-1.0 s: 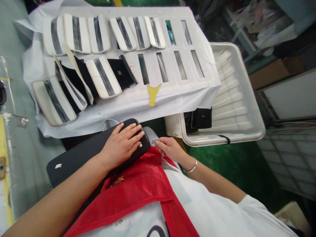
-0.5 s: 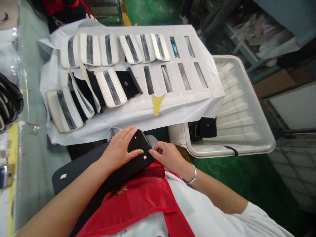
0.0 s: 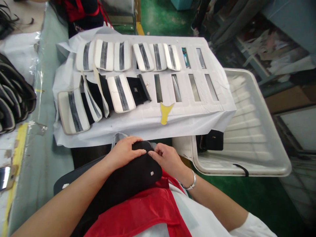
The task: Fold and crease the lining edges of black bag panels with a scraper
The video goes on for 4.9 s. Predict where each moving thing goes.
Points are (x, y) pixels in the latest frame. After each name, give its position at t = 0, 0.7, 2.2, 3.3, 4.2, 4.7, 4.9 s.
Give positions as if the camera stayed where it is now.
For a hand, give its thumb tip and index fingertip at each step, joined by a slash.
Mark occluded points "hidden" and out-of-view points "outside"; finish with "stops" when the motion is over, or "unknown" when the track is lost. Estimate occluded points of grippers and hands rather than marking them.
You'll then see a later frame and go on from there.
black handbag with metal feet: (110, 180) (108, 177) (105, 186) (99, 185) (96, 190) (99, 193) (100, 188)
left hand: (145, 150)/(144, 141) (141, 146)/(145, 142) (142, 150)/(143, 143) (79, 190)/(64, 171) (52, 221)/(56, 190) (57, 227)/(53, 200) (57, 223)/(53, 200)
right hand: (151, 153)/(157, 157) (145, 145)/(154, 150) (156, 174)/(164, 177) (110, 180)/(106, 159) (65, 190)/(69, 170) (60, 194)/(71, 173) (50, 187)/(72, 174)

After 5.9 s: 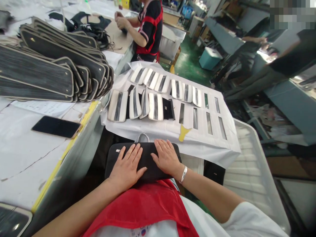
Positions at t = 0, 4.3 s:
black handbag with metal feet: (144, 163) outside
right hand: (152, 154)/(154, 142) (89, 218)/(109, 192)

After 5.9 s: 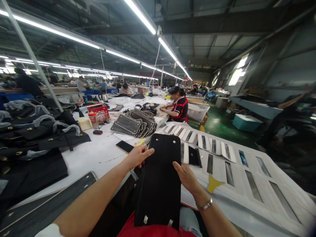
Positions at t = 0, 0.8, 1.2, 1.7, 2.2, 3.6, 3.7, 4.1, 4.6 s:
black handbag with metal feet: (159, 179) (157, 179) (154, 178) (156, 179) (164, 180) (185, 181) (184, 182) (185, 180) (189, 176)
right hand: (173, 162)/(174, 171) (168, 157)/(171, 163) (163, 156)/(167, 164) (165, 154)/(166, 156) (182, 157)/(185, 168) (205, 157)/(207, 168) (204, 158)/(207, 169) (205, 156)/(208, 167) (207, 150)/(213, 160)

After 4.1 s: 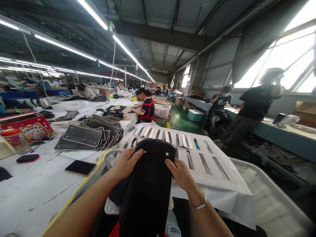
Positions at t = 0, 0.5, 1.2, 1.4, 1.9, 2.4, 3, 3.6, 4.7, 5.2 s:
right hand: (165, 159)/(169, 168) (165, 153)/(172, 162) (168, 148)/(173, 157) (168, 148)/(171, 157) (169, 149)/(175, 158) (165, 157)/(170, 159) (162, 173)/(165, 180) (171, 168)/(168, 171) (168, 164)/(170, 162) (171, 168)/(170, 166)

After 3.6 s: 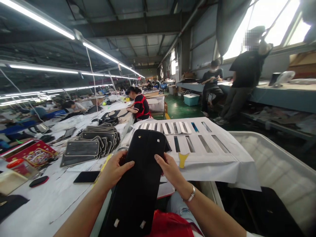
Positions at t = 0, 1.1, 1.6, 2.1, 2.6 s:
black handbag with metal feet: (138, 181) (139, 185) (141, 187) (129, 176) (126, 176)
left hand: (134, 162)/(133, 156) (137, 171)/(140, 167) (139, 170)/(141, 166) (120, 160)/(121, 156) (114, 158)/(115, 155)
right hand: (155, 155)/(155, 159) (155, 153)/(157, 150) (158, 156)/(157, 154) (154, 150)/(158, 154) (136, 153)/(144, 161)

